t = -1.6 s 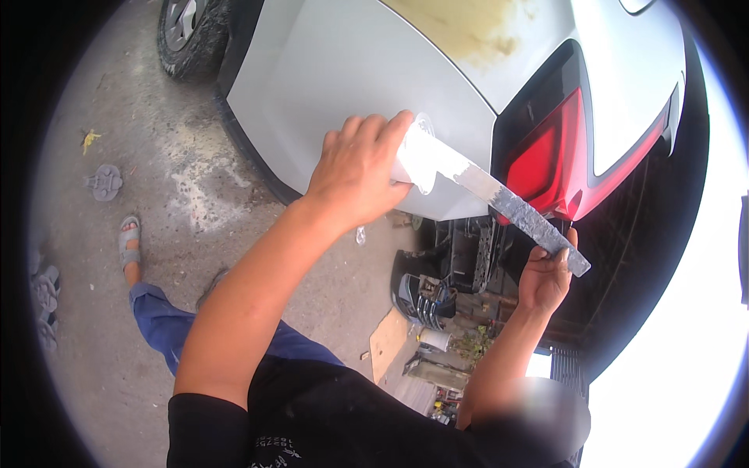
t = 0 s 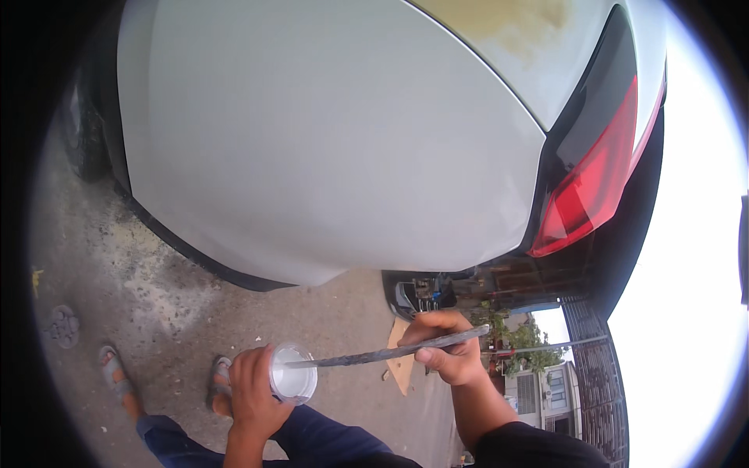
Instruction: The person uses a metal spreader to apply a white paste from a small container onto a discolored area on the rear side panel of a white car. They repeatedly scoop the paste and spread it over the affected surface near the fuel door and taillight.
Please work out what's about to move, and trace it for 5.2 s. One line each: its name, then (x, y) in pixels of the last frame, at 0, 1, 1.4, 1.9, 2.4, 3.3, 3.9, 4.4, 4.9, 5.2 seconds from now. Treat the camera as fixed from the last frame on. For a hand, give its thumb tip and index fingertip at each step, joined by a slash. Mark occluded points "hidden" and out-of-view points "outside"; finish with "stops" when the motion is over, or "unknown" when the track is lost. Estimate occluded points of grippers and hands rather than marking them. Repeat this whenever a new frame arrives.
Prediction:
small plastic cup of white paste: (291, 373) (340, 394) (348, 364) (335, 308) (366, 255) (394, 264) (401, 287) (415, 297) (404, 299) (380, 299)
long flat metal spreader: (389, 353) (534, 384) (530, 365) (530, 327) (529, 289) (476, 291) (455, 305) (437, 304) (436, 309) (500, 332)
left hand: (289, 391)/(270, 349) (327, 415)/(315, 362) (327, 396)/(325, 333) (328, 352)/(308, 252) (356, 311)/(332, 189) (386, 312)/(379, 201) (395, 328)/(388, 238) (419, 334)/(407, 255) (407, 333)/(394, 256) (371, 338)/(375, 257)
right hand: (417, 357)/(421, 314) (570, 385)/(583, 330) (560, 366)/(561, 315) (570, 332)/(566, 291) (577, 313)/(575, 278) (521, 319)/(516, 295) (494, 330)/(493, 312) (477, 331)/(476, 316) (478, 332)/(476, 316) (520, 338)/(520, 317)

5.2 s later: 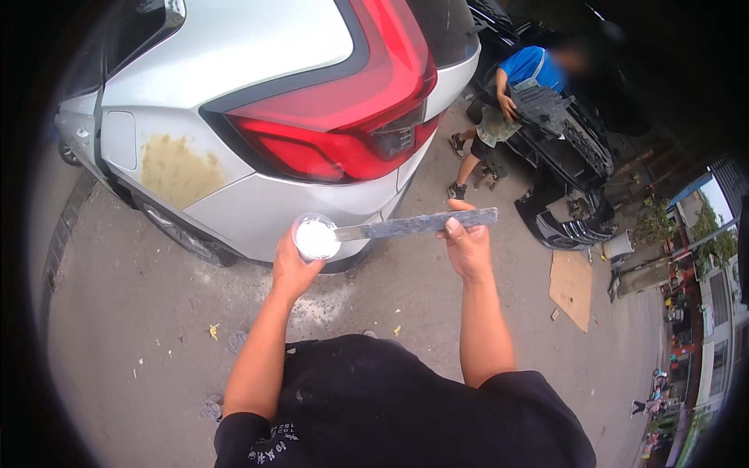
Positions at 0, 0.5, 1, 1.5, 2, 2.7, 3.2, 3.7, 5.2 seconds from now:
small plastic cup of white paste: (315, 238) (296, 264) (268, 261) (254, 240) (251, 222) (252, 219) (272, 262) (292, 341) (127, 303)
long flat metal spreader: (414, 225) (362, 241) (296, 218) (326, 214) (325, 198) (327, 197) (328, 239) (277, 310) (92, 269)
left hand: (321, 258)/(298, 222) (295, 285)/(287, 241) (267, 281)/(259, 237) (258, 261)/(241, 224) (256, 241)/(238, 210) (258, 237)/(239, 207) (276, 282)/(256, 245) (298, 358)/(274, 321) (133, 318)/(119, 287)
right hand: (450, 222)/(451, 203) (378, 243)/(366, 215) (300, 217)/(310, 182) (364, 196)/(373, 174) (386, 189)/(392, 167) (386, 192)/(394, 171) (351, 228)/(361, 198) (280, 304)/(274, 268) (90, 266)/(96, 249)

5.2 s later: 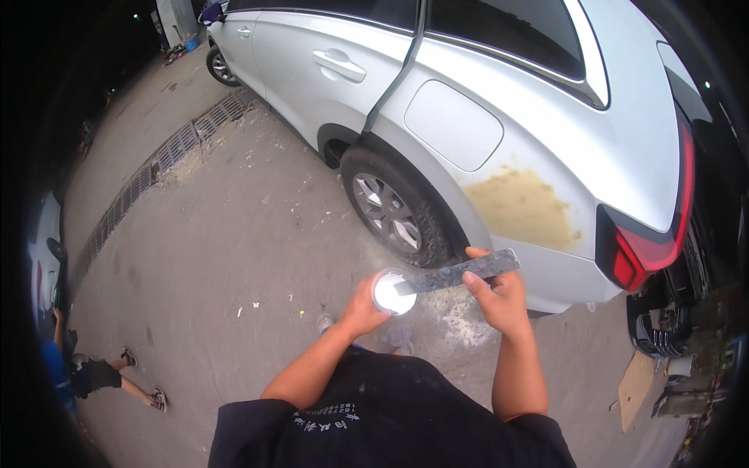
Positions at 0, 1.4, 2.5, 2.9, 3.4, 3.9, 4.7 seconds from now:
small plastic cup of white paste: (393, 292) (347, 196) (358, 139) (360, 139) (360, 139) (359, 140) (351, 156)
long flat metal spreader: (456, 275) (377, 174) (403, 158) (406, 161) (409, 160) (409, 162) (388, 155)
left hand: (395, 311)/(386, 272) (337, 210)/(349, 177) (354, 150)/(357, 129) (355, 151)/(357, 129) (356, 151)/(358, 129) (354, 152)/(357, 129) (343, 169)/(352, 142)
right hand: (466, 275)/(469, 256) (374, 172)/(398, 157) (436, 168)/(449, 165) (438, 174)/(449, 170) (441, 172)/(451, 169) (440, 172)/(450, 169) (405, 151)/(425, 149)

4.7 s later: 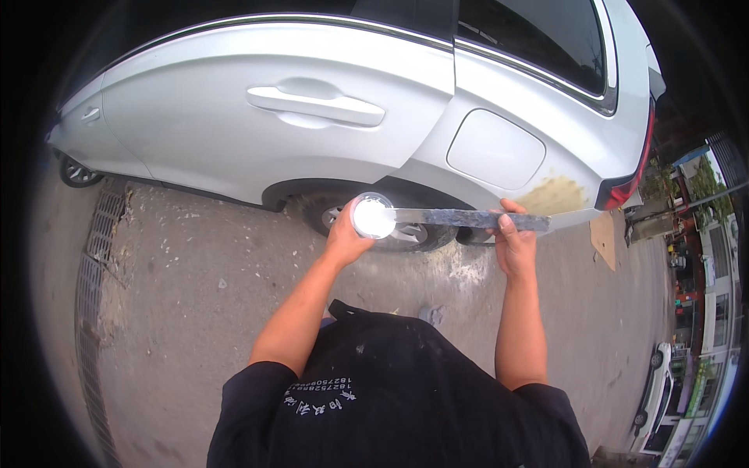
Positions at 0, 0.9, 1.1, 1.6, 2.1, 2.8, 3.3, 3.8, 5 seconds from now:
small plastic cup of white paste: (372, 216) (378, 214) (381, 197) (403, 162) (412, 137) (415, 138) (414, 142) (413, 142) (408, 230)
long flat metal spreader: (466, 219) (474, 218) (483, 202) (500, 167) (505, 155) (491, 155) (487, 156) (485, 156) (512, 233)
left hand: (374, 237)/(360, 198) (374, 234)/(366, 193) (382, 219)/(370, 178) (416, 181)/(386, 142) (422, 157)/(396, 121) (425, 155)/(400, 122) (422, 162)/(397, 124) (421, 160)/(394, 122) (404, 250)/(398, 206)
right hand: (502, 219)/(503, 201) (508, 212)/(510, 201) (523, 201)/(523, 188) (546, 171)/(542, 159) (558, 168)/(556, 155) (557, 171)/(556, 159) (552, 170)/(550, 158) (550, 168)/(548, 155) (532, 229)/(532, 214)

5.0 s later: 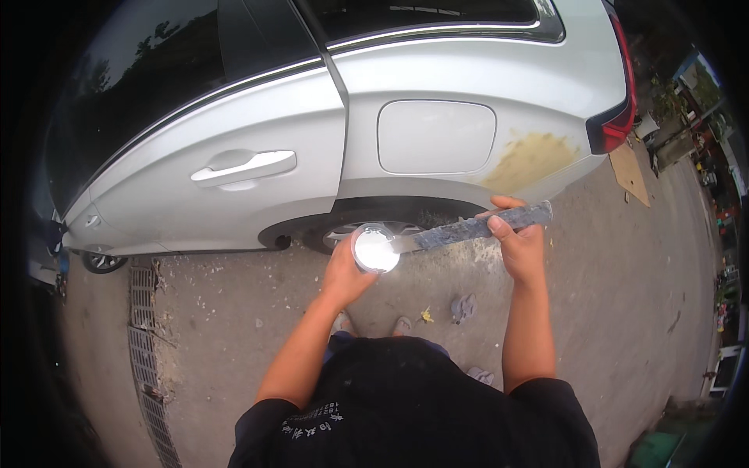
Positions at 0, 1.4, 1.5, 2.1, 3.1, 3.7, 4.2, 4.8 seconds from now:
small plastic cup of white paste: (374, 249) (373, 206) (373, 206) (372, 205) (381, 236) (410, 302) (410, 367) (446, 406)
long flat metal spreader: (470, 229) (447, 190) (446, 190) (445, 189) (476, 218) (466, 288) (450, 371) (505, 451)
left hand: (376, 270)/(358, 229) (385, 227)/(355, 202) (385, 226)/(354, 202) (384, 224)/(354, 203) (388, 255)/(367, 224) (413, 320)/(412, 288) (405, 383)/(416, 357) (442, 418)/(454, 393)
right hand: (491, 220)/(494, 198) (498, 186)/(495, 174) (497, 185)/(494, 174) (496, 185)/(491, 174) (492, 212)/(489, 195) (460, 293)/(461, 262) (441, 372)/(457, 357) (504, 457)/(512, 440)

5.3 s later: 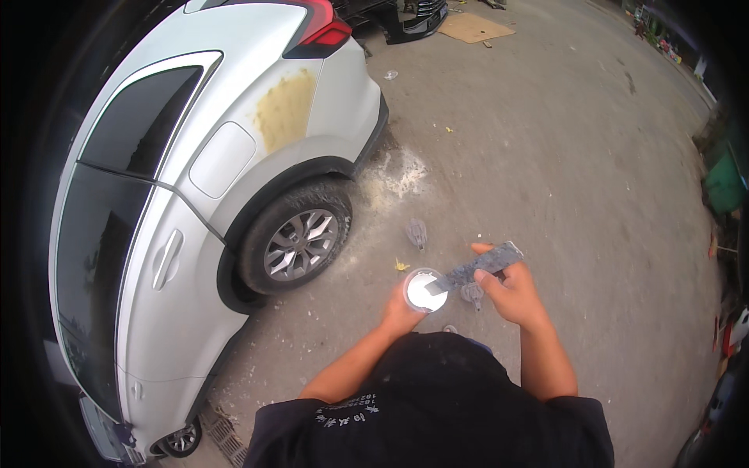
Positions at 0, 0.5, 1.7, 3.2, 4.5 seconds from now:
small plastic cup of white paste: (426, 291) (419, 294) (416, 300) (385, 187) (416, 111)
long flat metal spreader: (474, 271) (460, 270) (458, 274) (403, 132) (428, 37)
left hand: (432, 305)/(420, 274) (427, 309)/(419, 279) (426, 313)/(413, 283) (392, 197)/(382, 174) (426, 118)/(401, 107)
right hand: (479, 274)/(474, 251) (467, 274)/(461, 255) (464, 280)/(458, 258) (406, 134)/(405, 121) (430, 35)/(420, 34)

